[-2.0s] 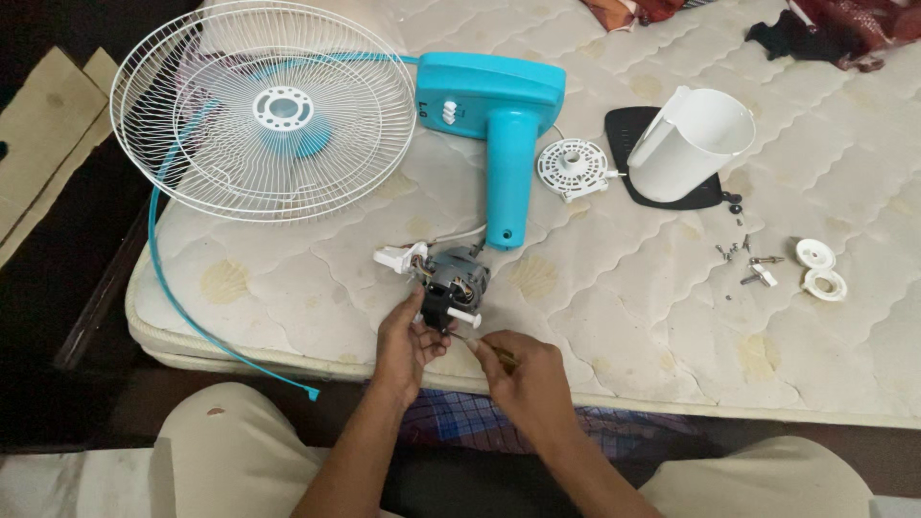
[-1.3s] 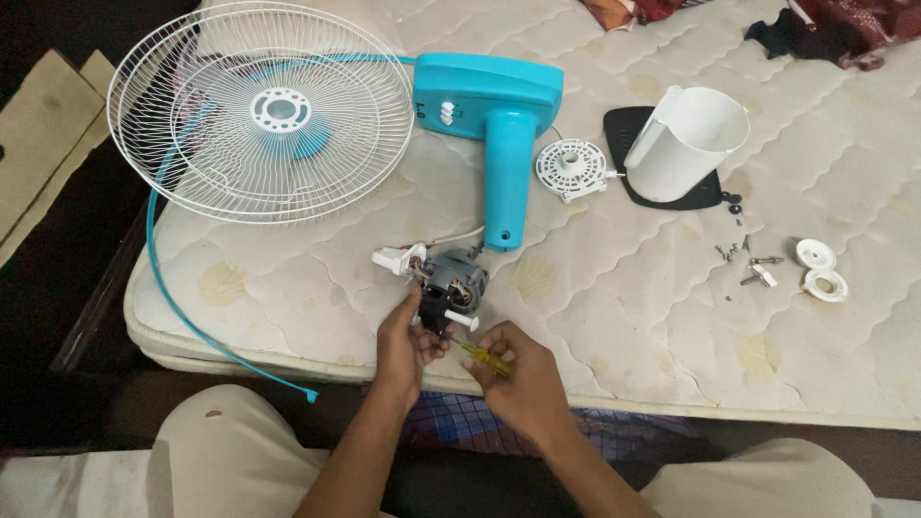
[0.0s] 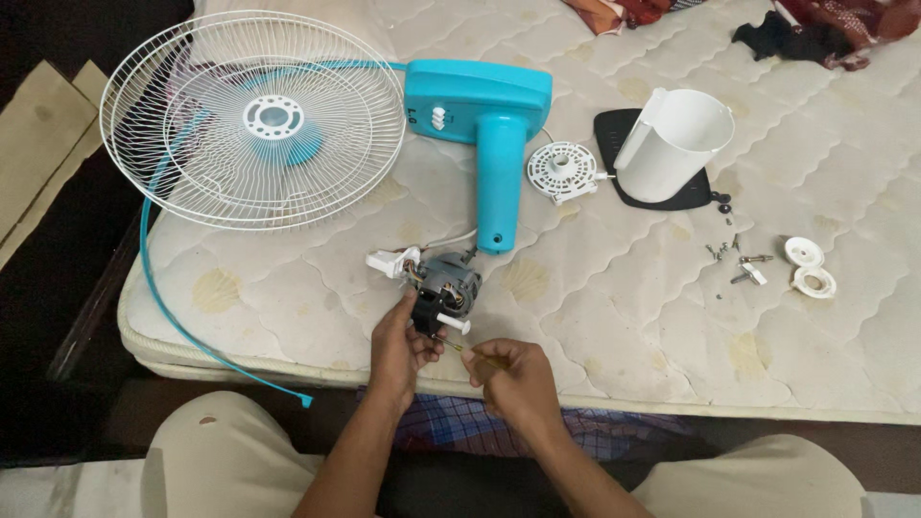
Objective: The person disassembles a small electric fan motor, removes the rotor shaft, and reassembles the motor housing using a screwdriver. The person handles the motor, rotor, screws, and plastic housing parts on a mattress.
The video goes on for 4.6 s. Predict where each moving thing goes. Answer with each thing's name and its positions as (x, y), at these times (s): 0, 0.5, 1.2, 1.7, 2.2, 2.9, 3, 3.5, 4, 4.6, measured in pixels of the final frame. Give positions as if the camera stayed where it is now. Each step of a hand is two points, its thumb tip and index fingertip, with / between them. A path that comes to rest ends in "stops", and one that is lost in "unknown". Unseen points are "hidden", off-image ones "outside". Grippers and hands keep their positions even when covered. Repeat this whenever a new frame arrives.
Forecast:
grey fan motor with black gearbox: (445, 291) (444, 289) (448, 297) (471, 315) (472, 325) (474, 334) (472, 335) (463, 318) stops
yellow screwdriver: (481, 357) (482, 356) (504, 373) (522, 366) (523, 375) (552, 391) (549, 389) (536, 382) (524, 378) (520, 369)
left hand: (407, 294)/(433, 311) (409, 291)/(427, 307) (420, 301)/(426, 323) (452, 341)/(453, 350) (454, 350)/(452, 354) (456, 368)/(451, 375) (453, 360)/(451, 375) (444, 347)/(445, 357) (446, 350)/(446, 359) (409, 349)/(440, 353)
right hand: (467, 353)/(465, 362) (465, 352)/(474, 352) (488, 367)/(496, 378) (523, 374)/(525, 383) (506, 381)/(514, 382) (527, 389)/(521, 404) (524, 381)/(515, 392) (514, 369)/(505, 376) (509, 370)/(510, 380) (509, 394)/(510, 372)

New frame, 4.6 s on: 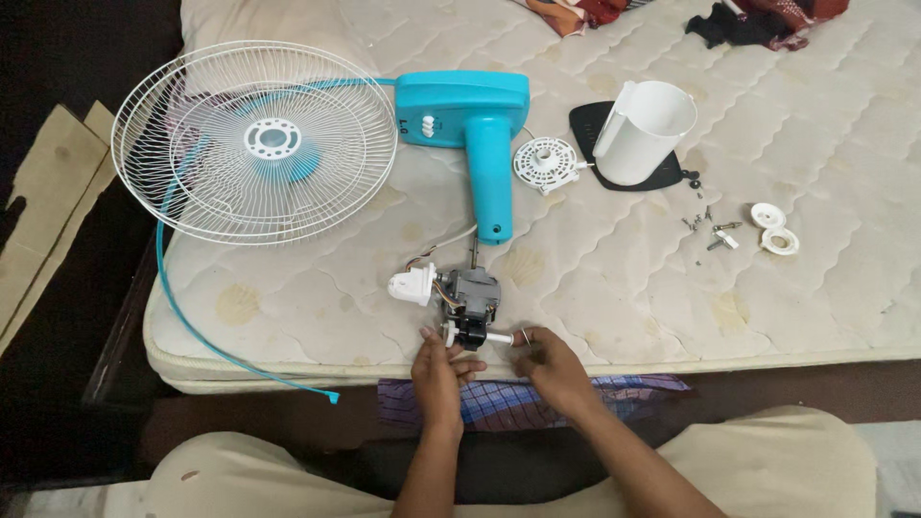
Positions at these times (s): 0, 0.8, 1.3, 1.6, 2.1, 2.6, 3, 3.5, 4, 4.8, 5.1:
yellow screwdriver: (525, 342) (528, 358) (532, 350) (531, 350) (529, 351) (516, 359) (513, 359) hidden hidden hidden hidden
left hand: (427, 331)/(453, 335) (436, 325)/(445, 340) (424, 334)/(439, 340) (426, 335)/(444, 341) (422, 336)/(436, 347) (474, 359)/(470, 350) (484, 361)/(475, 347) (473, 358)/(469, 350) stops
right hand: (518, 364)/(517, 346) (502, 363)/(503, 348) (505, 343)/(497, 338) (504, 355)/(503, 338) (509, 347)/(501, 354) (508, 329)/(503, 359) (505, 342)/(502, 354) (501, 342)/(500, 356) stops

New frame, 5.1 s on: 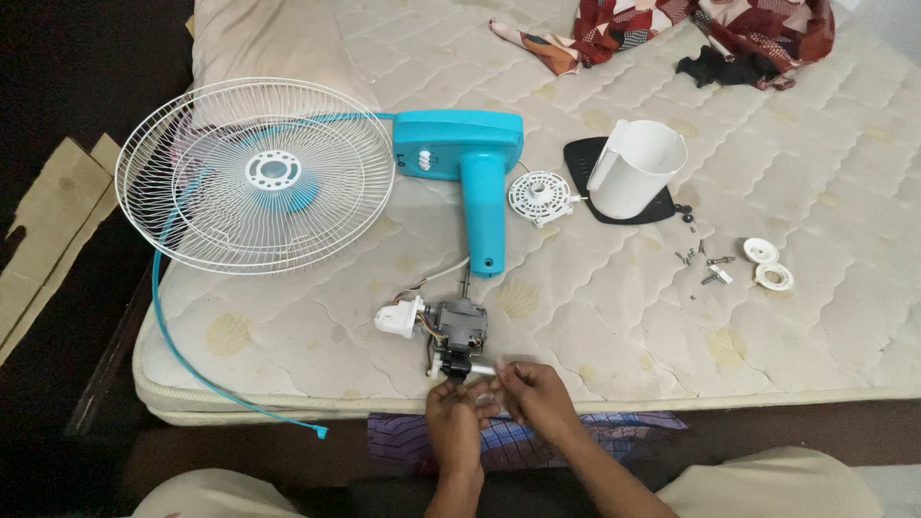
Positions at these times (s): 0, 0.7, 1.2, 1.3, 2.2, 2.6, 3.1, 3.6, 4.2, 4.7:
grey fan motor with black gearbox: (459, 332) (459, 331) (461, 332) (460, 331) (466, 334) (465, 334) (462, 318) (455, 314) (436, 285) (427, 307)
yellow screwdriver: hidden hidden (545, 370) (579, 338) (647, 299) stops
white plastic motor housing: (635, 168) (635, 168) (635, 168) (635, 168) (635, 176) (588, 254) (562, 319) (576, 315) (557, 324) (553, 328)
teal fan base: (471, 165) (471, 165) (471, 165) (471, 165) (471, 165) (471, 165) (471, 165) (478, 162) (483, 161) (488, 181)
left hand: (464, 391)/(462, 383) (467, 389)/(460, 380) (464, 387)/(463, 382) (463, 388)/(464, 383) (499, 372)/(506, 392) (479, 349)/(449, 343) (500, 350)/(460, 287) (484, 322)/(449, 296) (456, 241)/(456, 259) (459, 260)/(457, 287)
right hand: (494, 365)/(491, 389) (492, 373)/(491, 389) (532, 358)/(545, 326) (573, 341)/(590, 303) (627, 212)/(645, 175) (605, 276)/(622, 267) (539, 342)/(574, 299) (533, 353)/(594, 292) (524, 370)/(579, 280) (526, 371)/(570, 280)

